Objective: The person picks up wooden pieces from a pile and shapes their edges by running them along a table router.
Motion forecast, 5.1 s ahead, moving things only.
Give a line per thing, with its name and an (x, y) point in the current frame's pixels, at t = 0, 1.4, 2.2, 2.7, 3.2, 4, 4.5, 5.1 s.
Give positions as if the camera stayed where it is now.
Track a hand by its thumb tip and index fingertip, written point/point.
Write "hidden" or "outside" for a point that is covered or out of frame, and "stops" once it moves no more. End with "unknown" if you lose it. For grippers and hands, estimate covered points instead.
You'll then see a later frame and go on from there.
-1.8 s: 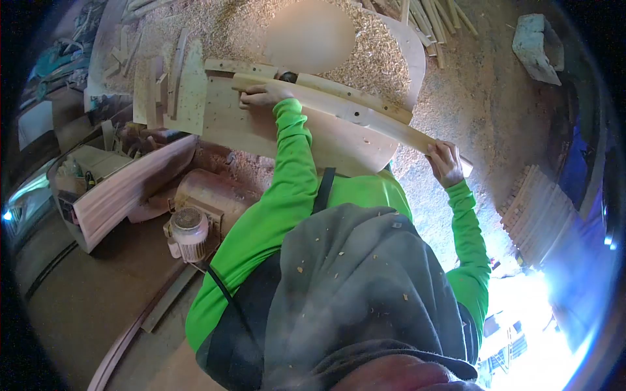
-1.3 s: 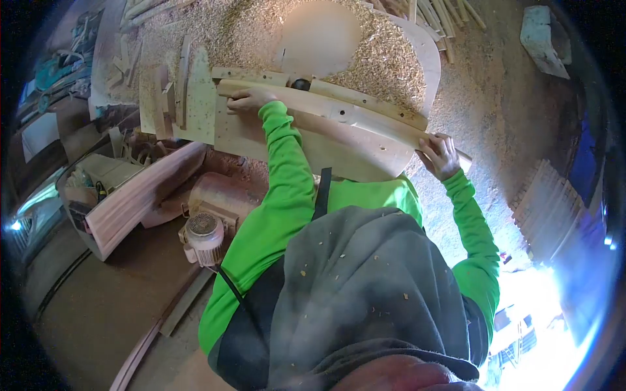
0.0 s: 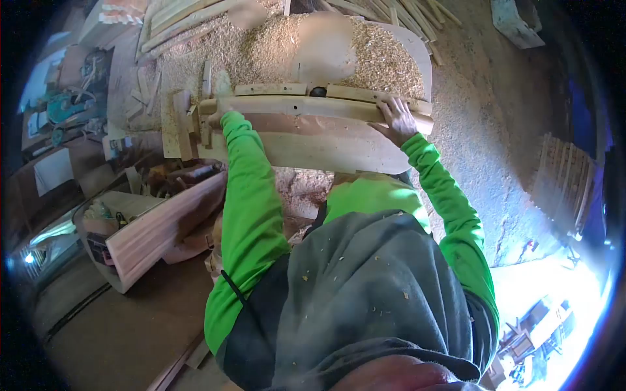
long curved wooden slat: (315, 107) (448, 149) (431, 122) (416, 119) (404, 116) (356, 112) (324, 109) (315, 104)
left hand: (214, 103)/(217, 110) (355, 112)/(340, 116) (346, 108)/(341, 114) (322, 107)/(319, 114) (301, 108)/(297, 111) (245, 110)/(241, 115) (217, 110)/(213, 117) (213, 96)/(212, 110)
right hand: (371, 126)/(381, 102) (500, 189)/(505, 178) (493, 151)/(492, 139) (480, 146)/(475, 137) (471, 141)/(462, 135) (421, 129)/(417, 116) (383, 121)/(378, 106) (364, 122)/(374, 98)

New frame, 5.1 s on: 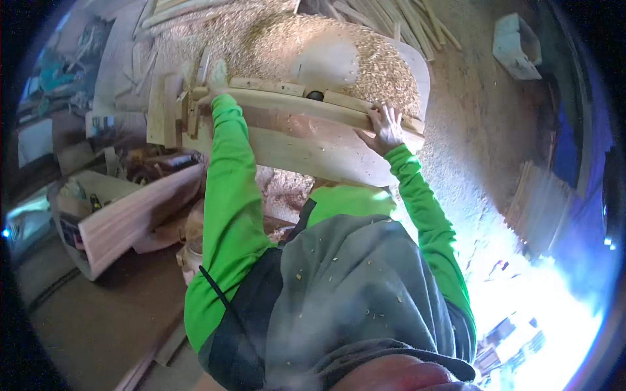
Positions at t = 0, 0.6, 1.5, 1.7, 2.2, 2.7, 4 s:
long curved wooden slat: (309, 108) (391, 168) (502, 196) (460, 177) (434, 157) (427, 143) (324, 111)
left hand: (206, 85)/(203, 98) (148, 183)/(173, 116) (528, 232)/(527, 203) (504, 225)/(505, 202) (366, 119)/(341, 123) (352, 118)/(333, 123) (223, 98)/(212, 103)
right hand: (358, 132)/(371, 110) (446, 182)/(470, 171) (529, 252)/(557, 250) (510, 222)/(527, 204) (476, 191)/(488, 182) (475, 175)/(485, 162) (385, 136)/(381, 123)

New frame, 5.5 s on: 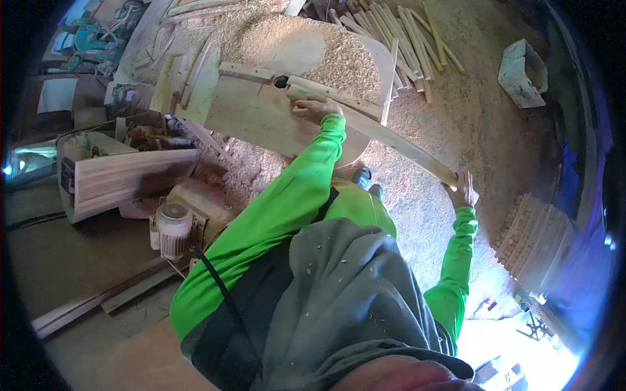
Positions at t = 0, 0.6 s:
long curved wooden slat: (383, 135) (364, 117)
left hand: (310, 97)/(294, 103) (291, 93)/(279, 99)
right hand: (445, 184)/(456, 174) (445, 166)/(445, 155)

